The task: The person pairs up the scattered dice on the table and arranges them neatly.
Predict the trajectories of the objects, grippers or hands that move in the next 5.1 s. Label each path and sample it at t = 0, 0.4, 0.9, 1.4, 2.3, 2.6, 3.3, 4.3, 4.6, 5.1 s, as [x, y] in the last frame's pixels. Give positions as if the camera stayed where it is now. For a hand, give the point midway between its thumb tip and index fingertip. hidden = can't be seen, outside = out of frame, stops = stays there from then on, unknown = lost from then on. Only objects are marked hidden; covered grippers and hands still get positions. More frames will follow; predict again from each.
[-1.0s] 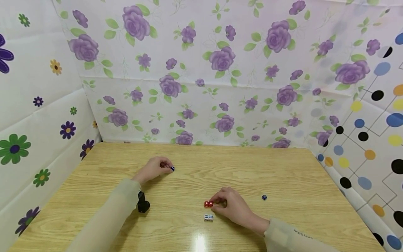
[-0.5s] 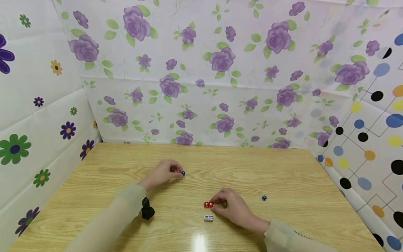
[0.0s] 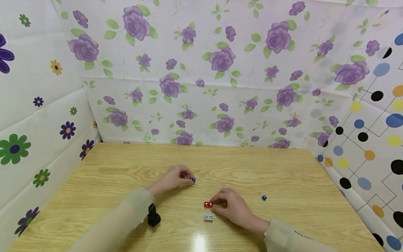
blue die: [193, 180] [199, 184] [203, 189] [204, 191] stops
blue die: [264, 198] [264, 198] [264, 198] [264, 198] [264, 198] [264, 198] [264, 198] [264, 198] [264, 198] [254, 192]
left hand: [192, 180] [197, 183] [201, 189] [202, 191] [204, 192] unknown
right hand: [208, 204] [208, 204] [208, 204] [208, 204] [208, 204] [208, 204] [216, 200] [259, 194] [259, 195] [249, 191]

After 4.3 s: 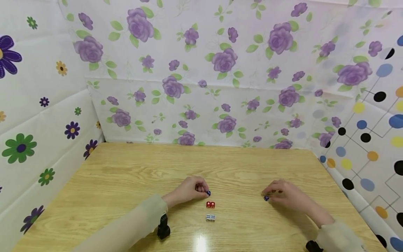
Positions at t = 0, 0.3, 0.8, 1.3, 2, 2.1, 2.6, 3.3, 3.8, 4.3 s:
blue die: [266, 198] [266, 198] [256, 192] [234, 189] [218, 188] [217, 189] [214, 192] stops
right hand: [261, 195] [261, 195] [251, 192] [230, 188] [215, 188] [214, 188] [212, 191] stops

